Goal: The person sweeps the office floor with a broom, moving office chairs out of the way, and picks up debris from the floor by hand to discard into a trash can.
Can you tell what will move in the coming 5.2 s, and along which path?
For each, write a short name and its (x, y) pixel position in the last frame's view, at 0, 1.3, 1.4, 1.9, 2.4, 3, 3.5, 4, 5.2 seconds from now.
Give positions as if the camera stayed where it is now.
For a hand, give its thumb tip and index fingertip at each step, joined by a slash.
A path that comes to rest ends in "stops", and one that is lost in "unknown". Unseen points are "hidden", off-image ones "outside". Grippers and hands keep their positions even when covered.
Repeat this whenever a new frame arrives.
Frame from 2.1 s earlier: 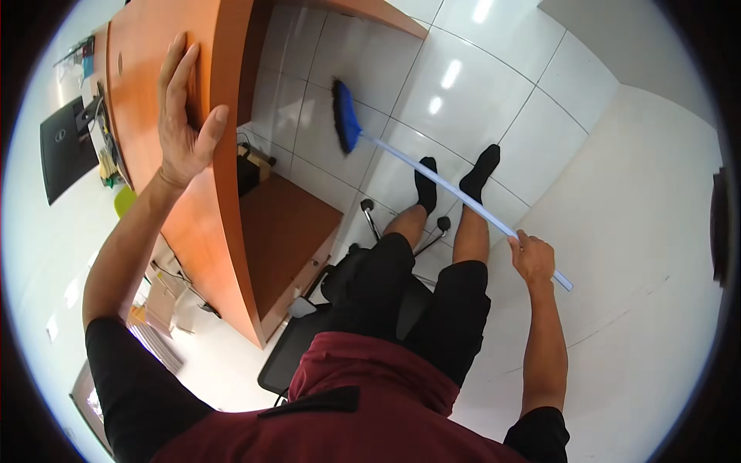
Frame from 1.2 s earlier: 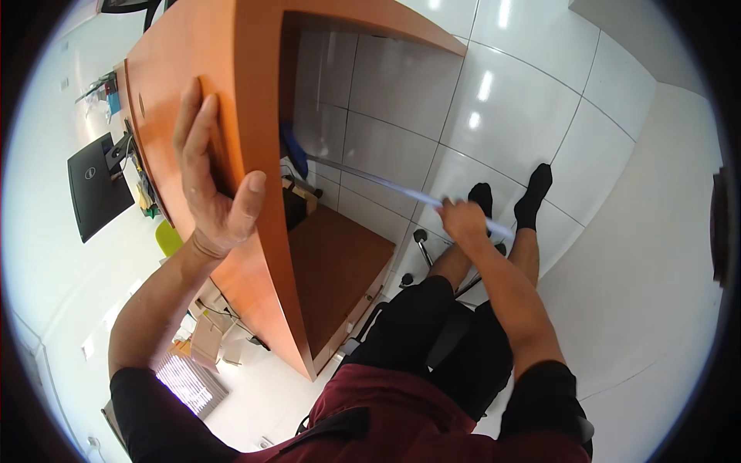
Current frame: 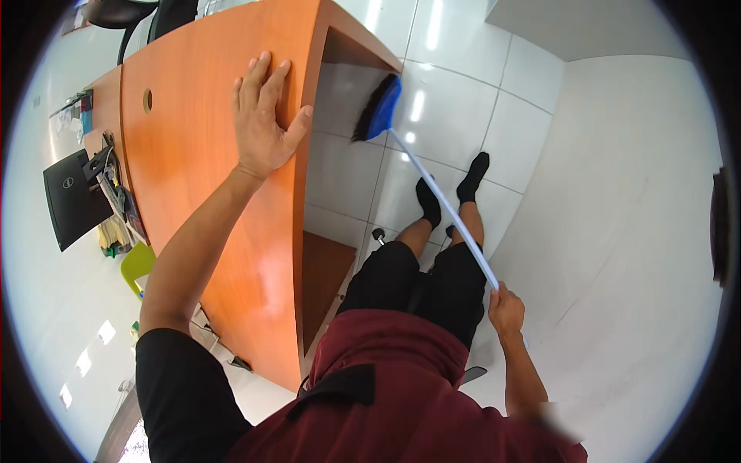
blue broom with black bristles: (428, 182) (439, 178) (471, 190) (394, 241) (531, 159) (533, 234) (522, 193) (500, 90) (569, 110)
right hand: (493, 291)/(497, 286) (487, 233)/(491, 231) (520, 264)/(527, 261) (436, 246)/(442, 245) (596, 226)/(603, 212) (541, 314)/(546, 315) (538, 296)/(542, 297) (539, 188)/(541, 185) (613, 199)/(618, 200)

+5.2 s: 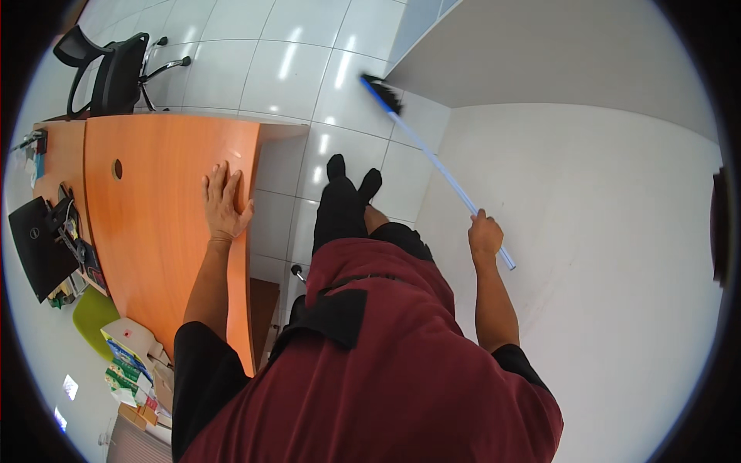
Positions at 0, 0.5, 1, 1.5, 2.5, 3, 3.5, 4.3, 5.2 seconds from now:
blue broom with black bristles: (435, 162) (435, 163) (437, 209) (382, 132) (363, 125) (310, 61) (239, 49) outside outside
left hand: (250, 199)/(239, 170) (251, 197)/(239, 170) (251, 198)/(239, 170) (251, 199)/(239, 170) (261, 216)/(248, 188) (265, 219)/(255, 191) (274, 226)/(264, 200) (165, 120)/(152, 121) (158, 117)/(156, 117)
right hand: (474, 221)/(480, 221) (465, 213)/(471, 212) (479, 274)/(480, 275) (428, 193)/(429, 199) (402, 163)/(407, 170) (388, 97)/(395, 102) (279, 66)/(283, 74) (338, 22)/(346, 29) outside

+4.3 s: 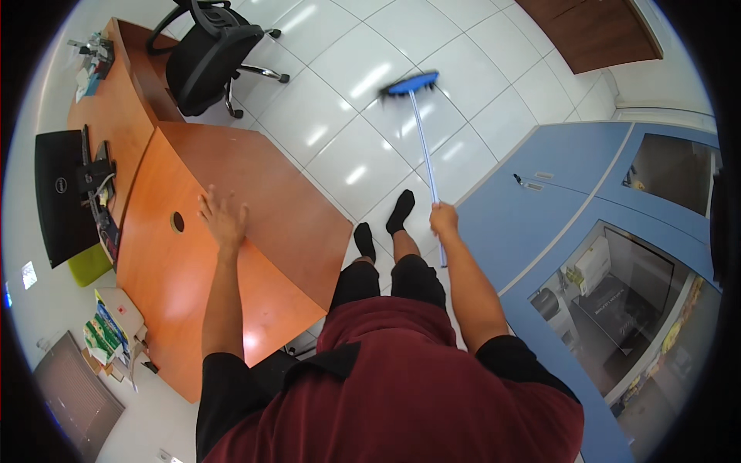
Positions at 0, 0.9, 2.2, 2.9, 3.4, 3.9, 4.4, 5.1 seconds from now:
blue broom with black bristles: (426, 156) (385, 106) outside (387, 137) (379, 86) (500, 167) (403, 7) outside
left hand: (243, 205)/(230, 193) (239, 204)/(236, 198) (254, 223)/(248, 216) (255, 233)/(245, 228) (243, 219)/(237, 215) (248, 217)/(248, 219) (250, 173)/(251, 178) (303, 75)/(306, 86)
right hand: (433, 206)/(434, 215) (422, 156)/(423, 168) (364, 22)/(363, 31) (421, 199)/(426, 210) (414, 162)/(416, 170) (509, 213)/(510, 227) (428, 43)/(427, 55) (411, 4)/(419, 12)

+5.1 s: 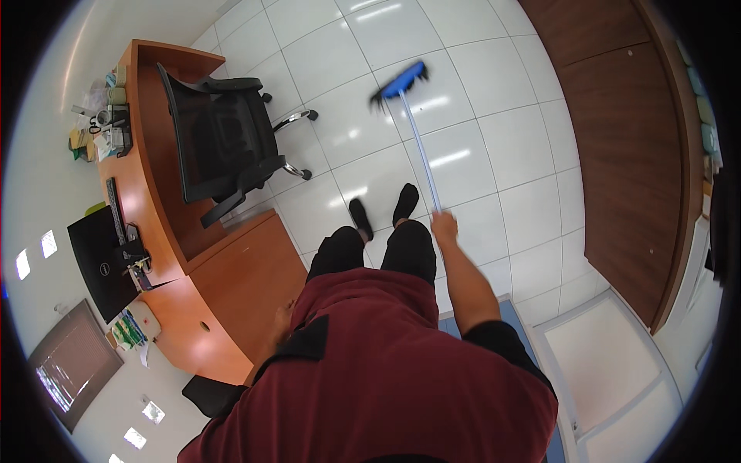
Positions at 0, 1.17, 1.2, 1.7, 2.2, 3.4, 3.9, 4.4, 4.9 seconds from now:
blue broom with black bristles: (423, 156) (421, 40) (426, 43) (474, 97) outside outside outside (443, 10) (392, 63)
left hand: (296, 300)/(299, 300) (292, 222)/(295, 227) (292, 216)/(296, 222) (310, 159)/(315, 166) (352, 150)/(353, 158) (421, 44)/(415, 59) (470, 118)/(469, 128) (490, 155)/(493, 157) (517, 139)/(516, 145)
right hand: (435, 212)/(439, 220) (438, 86)/(439, 97) (446, 96)/(446, 108) (500, 154)/(501, 163) outside outside (534, 2)/(541, 12) outside (393, 29)/(394, 31)

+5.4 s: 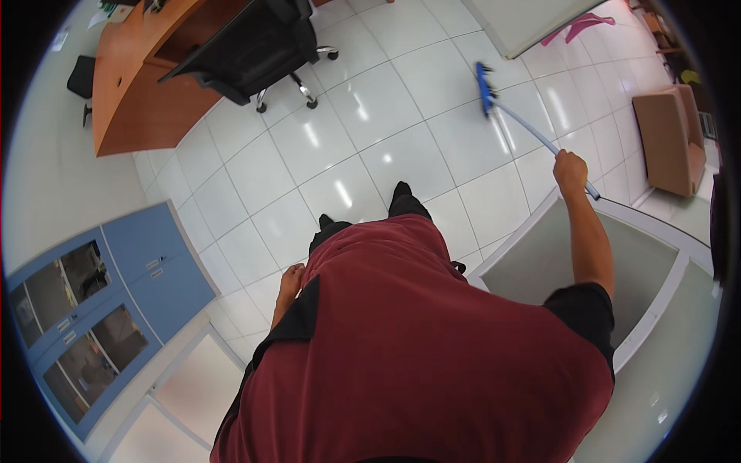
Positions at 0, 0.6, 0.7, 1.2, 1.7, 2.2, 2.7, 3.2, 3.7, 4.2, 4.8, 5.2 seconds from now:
blue broom with black bristles: (533, 131) (514, 176) (562, 156) (460, 143) (405, 181) (476, 122) (402, 179) (405, 167) (461, 180) (452, 202) (416, 154) (287, 137)
black mesh-back office chair with armrests: (252, 52) (252, 52) (252, 52) (252, 52) (252, 52) (252, 52) (246, 51) (243, 89) (256, 188) (260, 275) (230, 286) (211, 265)
left hand: (303, 266)/(305, 266) (313, 236)/(311, 233) (311, 249)/(308, 248) (322, 271)/(321, 271) (305, 261)/(301, 259) (232, 109)/(242, 112) (219, 35)/(232, 36) (203, 106)/(217, 104) (202, 254)/(208, 253) (256, 351)/(257, 351) (230, 341)/(231, 340) (204, 327)/(208, 337)
right hand: (556, 158)/(560, 160) (558, 202)/(559, 203) (583, 184)/(585, 188) (528, 178)/(530, 177) (457, 188)/(460, 187) (519, 189)/(528, 193) (432, 235)/(439, 240) (419, 198)/(426, 199) (487, 223)/(492, 223) (462, 222)/(469, 222) (470, 172)/(484, 183) (344, 143)/(361, 145)

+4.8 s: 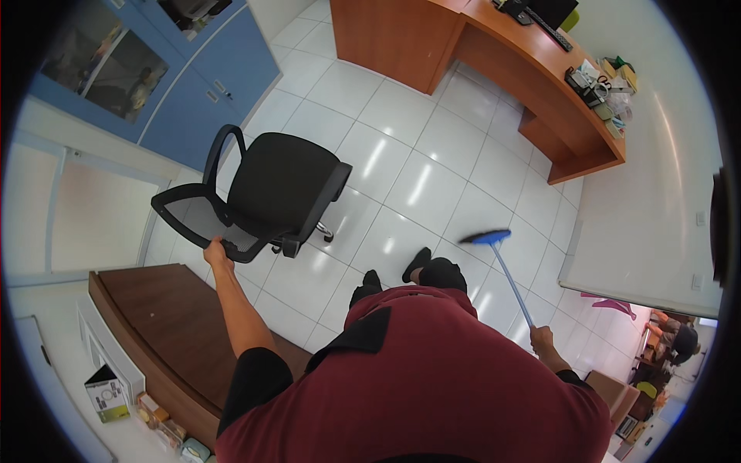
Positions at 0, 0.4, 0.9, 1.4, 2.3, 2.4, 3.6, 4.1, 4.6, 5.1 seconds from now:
blue broom with black bristles: (514, 289) (469, 190) (447, 140) (521, 204) (512, 226) (501, 218) (500, 227) (492, 222) (490, 209) (438, 112)
black mesh-back office chair with armrests: (266, 197) (273, 161) (280, 137) (292, 112) (352, 75) stops
left hand: (220, 238)/(219, 236) (213, 194)/(200, 205) (224, 164)/(204, 177) (237, 121)/(216, 138) (353, 65)/(346, 56) (375, 77)/(370, 67) (401, 140)/(396, 138) (403, 139)/(399, 137) (400, 130)/(394, 135) (363, 127)/(358, 131)
right hand: (532, 326)/(531, 338) (502, 243)/(502, 253) (476, 175)/(481, 181) (550, 255)/(549, 264) (512, 265)/(509, 277) (503, 257)/(501, 270) (497, 255)/(497, 265) (484, 254)/(482, 264) (495, 266)/(491, 281) (457, 144)/(458, 152)

